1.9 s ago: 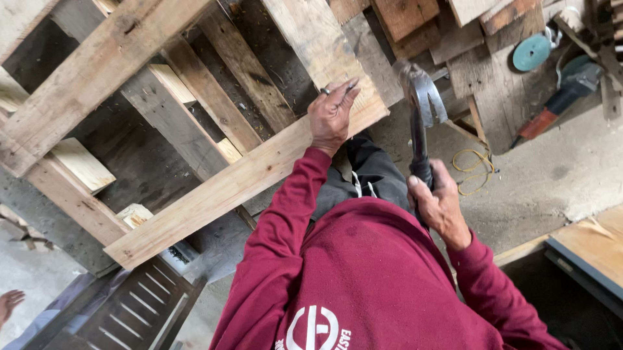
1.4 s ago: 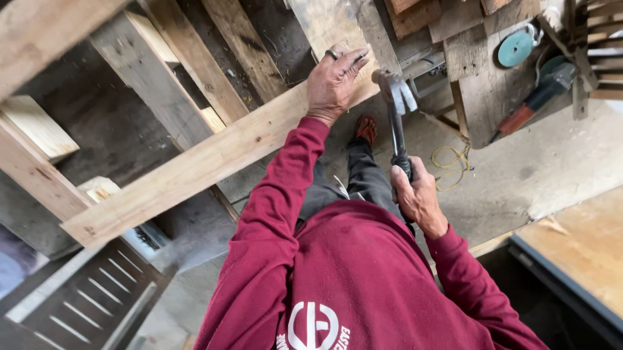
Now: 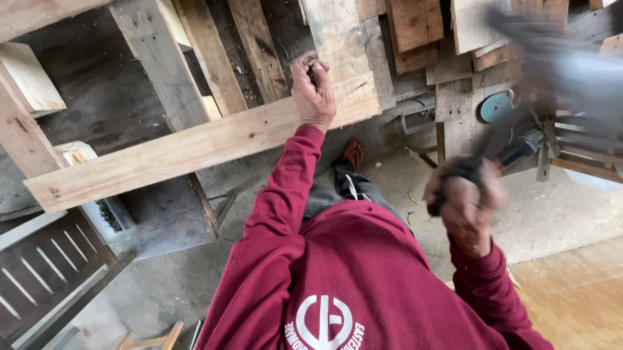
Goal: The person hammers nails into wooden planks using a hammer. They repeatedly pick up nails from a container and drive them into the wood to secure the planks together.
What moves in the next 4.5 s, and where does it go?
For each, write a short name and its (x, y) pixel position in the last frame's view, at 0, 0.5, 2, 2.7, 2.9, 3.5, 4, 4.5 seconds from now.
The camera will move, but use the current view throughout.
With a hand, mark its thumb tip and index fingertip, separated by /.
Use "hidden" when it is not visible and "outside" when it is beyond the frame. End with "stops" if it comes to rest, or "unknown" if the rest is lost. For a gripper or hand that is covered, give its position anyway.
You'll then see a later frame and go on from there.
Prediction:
claw hammer with black grip: (506, 131) (453, 120) (416, 133) (521, 174) (585, 209) (408, 125) (403, 125) (403, 138)
left hand: (315, 62)/(315, 54) (314, 62)/(312, 55) (323, 69)/(320, 65) (329, 66)/(328, 65) (327, 64)/(328, 56) (319, 61)/(320, 70) (328, 56)/(328, 62) (354, 98)/(351, 92)
right hand: (459, 175)/(442, 168) (429, 166)/(424, 164) (422, 164)/(425, 164) (510, 198)/(491, 172) (472, 178)/(470, 159) (415, 161)/(421, 160) (404, 167)/(407, 170) (402, 181)/(405, 185)

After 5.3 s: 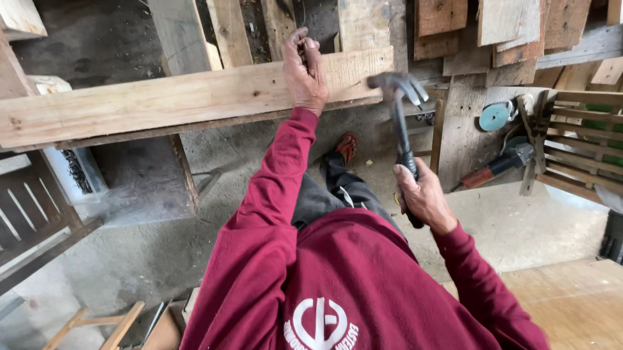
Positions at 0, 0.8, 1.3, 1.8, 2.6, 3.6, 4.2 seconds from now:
claw hammer with black grip: (401, 131) (582, 239) (569, 215) (379, 128) (397, 90) (353, 25) (127, 102)
left hand: (311, 42)/(307, 31) (309, 37)/(307, 30) (307, 37)/(305, 30) (310, 34)/(312, 29) (172, 104)/(166, 107) (191, 113)/(182, 108) (83, 174)/(94, 168)
right hand: (404, 168)/(404, 172) (540, 243)/(494, 199) (475, 203)/(455, 174) (375, 163)/(379, 168) (395, 130)/(405, 132) (378, 53)/(397, 44) (164, 133)/(182, 133)

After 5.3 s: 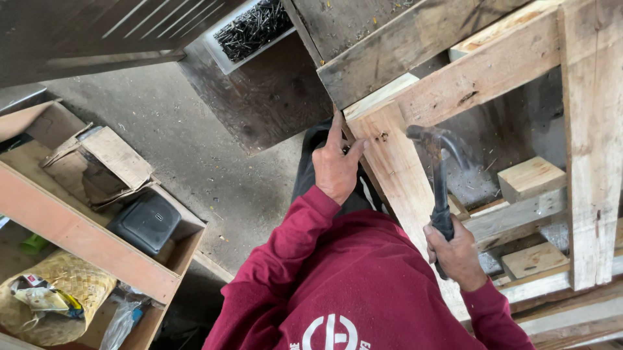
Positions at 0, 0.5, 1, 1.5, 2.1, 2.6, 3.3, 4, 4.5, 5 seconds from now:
claw hammer with black grip: (440, 185) (422, 186) (421, 170) (418, 170) (413, 174) (431, 188) (426, 170) (431, 198) (435, 197) (451, 187)
small bunch of nails: hidden hidden (361, 174) hidden hidden hidden hidden (342, 171) (346, 160) hidden
left hand: (364, 143)/(335, 111) (335, 133)/(342, 132) (356, 159)/(362, 146) (370, 131)/(366, 126) (388, 125)/(379, 124) (392, 117)/(386, 103) (387, 118)/(386, 102) (332, 137)/(354, 129) (339, 129)/(350, 134) (360, 131)/(337, 114)
right hand: (427, 228)/(430, 229) (414, 219)/(426, 213) (415, 211)/(423, 204) (413, 213)/(422, 207) (413, 220)/(420, 215) (425, 234)/(429, 221) (431, 224)/(434, 217) (426, 239)/(422, 235) (430, 229)/(422, 228) (447, 223)/(427, 226)

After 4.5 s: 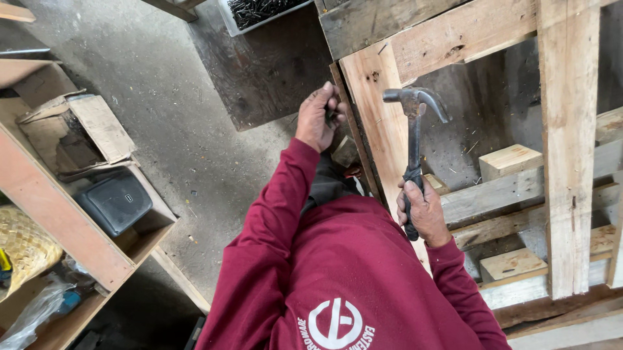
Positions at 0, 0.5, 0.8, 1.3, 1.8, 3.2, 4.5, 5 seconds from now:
claw hammer with black grip: (414, 151) (429, 131) (426, 132) (410, 144) (418, 144) (404, 114) (463, 237) (512, 277)
left hand: (325, 82)/(335, 89) (344, 82)/(323, 70) (344, 89)/(328, 72) (346, 99)/(338, 84) (332, 56)/(330, 62) (314, 49)/(307, 29) (528, 186)/(528, 180) (612, 234)/(602, 228)
right hand: (408, 181)/(402, 185) (424, 165)/(406, 175) (428, 162)/(410, 175) (405, 178)/(405, 180) (412, 183)/(410, 185) (407, 149)/(419, 149) (445, 262)/(444, 259) (490, 294)/(501, 296)

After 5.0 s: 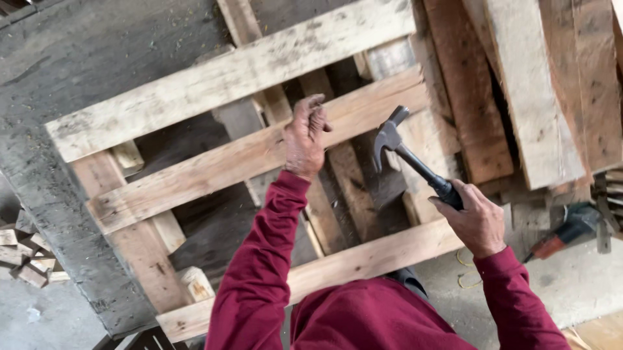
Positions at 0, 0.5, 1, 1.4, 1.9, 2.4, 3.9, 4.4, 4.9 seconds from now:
claw hammer with black grip: (419, 165) (428, 162) (428, 162) (428, 162) (428, 162) (428, 162) (428, 162) (428, 162) (416, 187)
whitish plank with grey stains: (238, 75) (275, 65) (304, 39) (308, 43) (305, 48) (305, 49) (303, 56) (298, 62) (282, 55)
left hand: (320, 108)/(322, 106) (372, 11)/(369, 9) (370, 30)/(366, 27) (365, 33)/(361, 29) (364, 32)/(360, 29) (374, 29)/(370, 21) (372, 30)/(370, 22) (367, 34)/(364, 25) (373, 16)/(372, 10)
right hand: (432, 202)/(448, 180) (456, 124)/(456, 104) (409, 59)/(410, 39) (407, 56)/(407, 37) (404, 53)/(404, 34) (409, 4)/(391, 24) (397, 78)/(403, 41) (401, 80)/(406, 44) (442, 199)/(444, 183)

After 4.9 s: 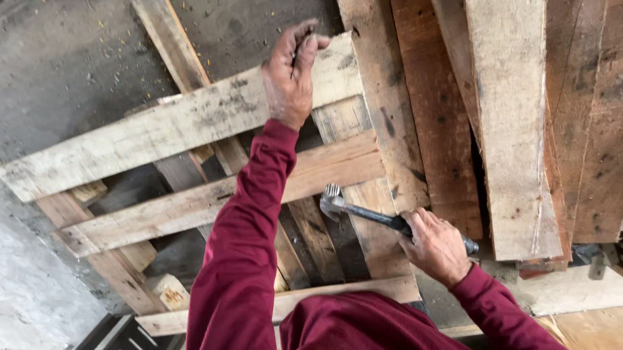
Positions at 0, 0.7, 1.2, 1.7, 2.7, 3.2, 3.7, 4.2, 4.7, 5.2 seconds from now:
claw hammer with black grip: (380, 218) (376, 214) (361, 199) stops
whitish plank with grey stains: (193, 119) (182, 130) (174, 146) (179, 145) outside (51, 172) (147, 114) (189, 98) (194, 86) (200, 82)
left hand: (312, 42)/(314, 27) (283, 47)/(273, 56) (276, 121)/(267, 118) (269, 110)/(263, 110) outside (21, 212)/(13, 211) (275, 40)/(263, 44) (288, 34)/(278, 41) (283, 22)/(272, 35) (306, 27)/(294, 27)
right hand: (403, 237)/(409, 217) (397, 237)/(406, 212) (358, 115)/(371, 91) (356, 112)/(369, 95) outside (173, 95)/(192, 84) (339, 99)/(348, 67) (340, 79)/(350, 43) (341, 73)/(348, 39) (338, 74)/(343, 39)

